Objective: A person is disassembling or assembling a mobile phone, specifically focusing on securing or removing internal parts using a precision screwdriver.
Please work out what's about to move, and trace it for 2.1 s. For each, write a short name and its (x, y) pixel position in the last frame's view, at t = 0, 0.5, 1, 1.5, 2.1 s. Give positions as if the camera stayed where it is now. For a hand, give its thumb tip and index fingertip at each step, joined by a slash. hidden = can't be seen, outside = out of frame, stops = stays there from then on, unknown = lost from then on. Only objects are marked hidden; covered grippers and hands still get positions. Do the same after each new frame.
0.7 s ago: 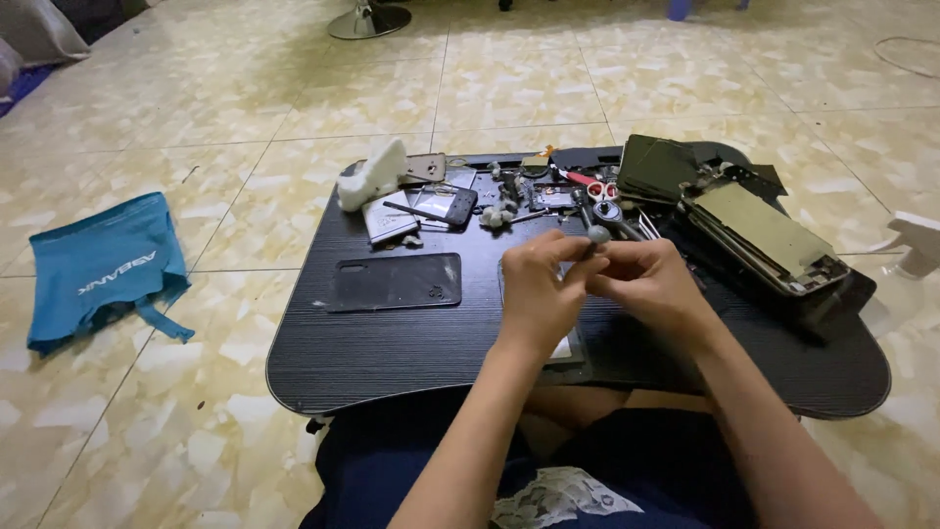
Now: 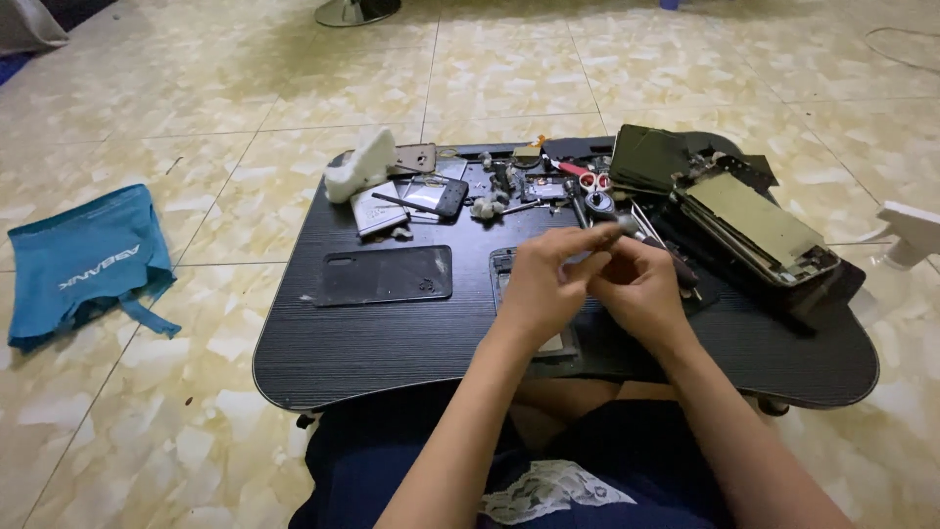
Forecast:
gray precision screwdriver: (602, 238) (652, 250) (621, 260) (626, 249) (614, 257)
opened phone with exposed battery: (526, 301) (526, 301) (534, 257) (546, 277) (532, 290)
left hand: (611, 254)/(617, 228) (591, 290)/(492, 258) (581, 270)/(481, 221) (538, 219)/(509, 211) (526, 213)/(504, 212)
right hand: (574, 252)/(571, 262) (611, 244)/(604, 243) (588, 242)/(575, 242) (574, 245)/(570, 250) (563, 253)/(561, 260)

